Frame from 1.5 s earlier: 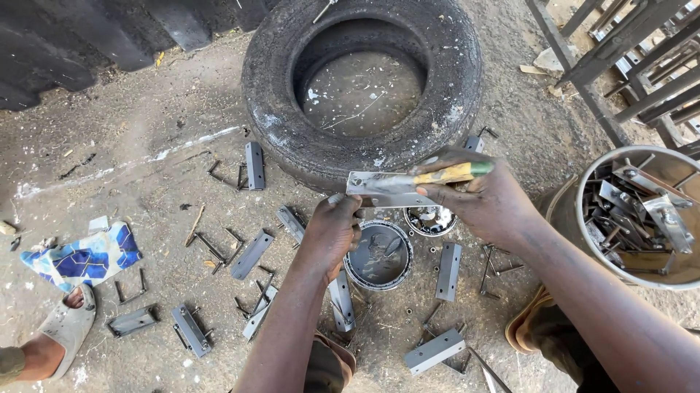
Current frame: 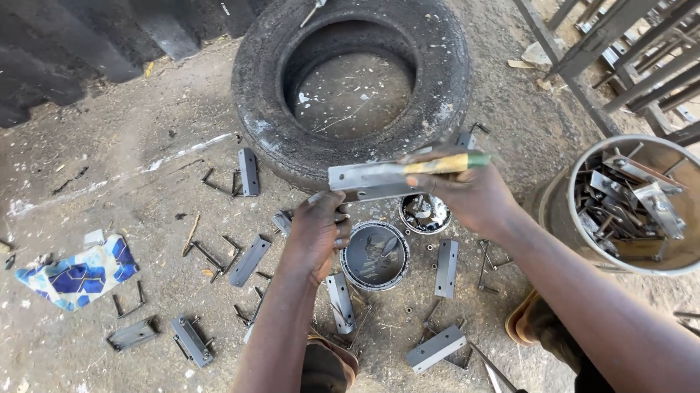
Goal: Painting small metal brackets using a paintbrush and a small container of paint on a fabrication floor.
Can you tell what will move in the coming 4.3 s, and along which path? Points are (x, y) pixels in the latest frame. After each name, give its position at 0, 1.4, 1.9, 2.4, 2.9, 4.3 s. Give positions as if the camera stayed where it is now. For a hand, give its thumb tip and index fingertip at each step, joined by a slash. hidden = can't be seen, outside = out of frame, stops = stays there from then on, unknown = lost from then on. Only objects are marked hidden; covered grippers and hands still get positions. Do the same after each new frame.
gray metal angle bracket: (374, 182) (370, 169) (379, 168) (378, 166) (366, 152) (404, 164)
paintbrush with yellow and green handle: (424, 167) (456, 143) (483, 123) (502, 116) (496, 136) (467, 164)
left hand: (342, 196)/(345, 207) (333, 188)/(334, 202) (344, 188)/(344, 202) (341, 188)/(343, 197) (325, 178)/(326, 188) (359, 184)/(371, 197)
right hand: (407, 171)/(405, 161) (437, 158)/(436, 147) (477, 141)/(485, 130) (488, 123)/(495, 115) (488, 134)/(490, 133) (453, 167)/(450, 160)

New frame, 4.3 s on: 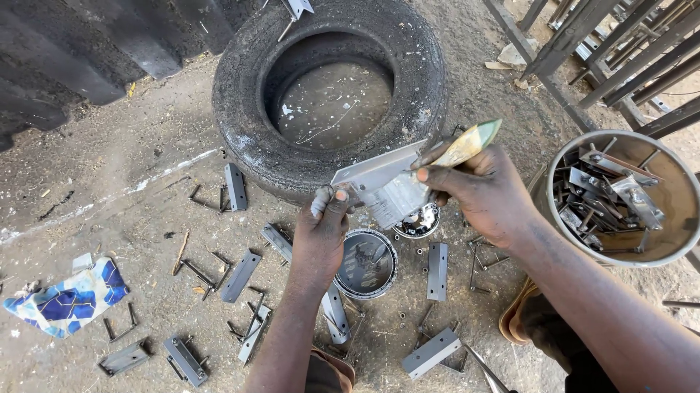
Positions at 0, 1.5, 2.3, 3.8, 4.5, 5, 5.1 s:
gray metal angle bracket: (378, 171) (385, 193) (376, 211) (321, 158) (306, 137) (315, 143) (315, 141)
paintbrush with yellow and green handle: (435, 169) (447, 136) (439, 155) (450, 111) (410, 156) (446, 105) (416, 144)
left hand: (335, 194)/(348, 206) (355, 207)/(363, 216) (374, 217)/(363, 221) (289, 205)/(290, 213) (297, 197)/(296, 203) (309, 201)/(307, 208) (309, 199)/(306, 206)
right hand: (421, 173)/(419, 166) (432, 145)/(439, 131) (426, 168)/(425, 161) (446, 116)/(445, 104) (412, 157)/(408, 151) (465, 102)/(448, 106) (426, 136)/(415, 142)

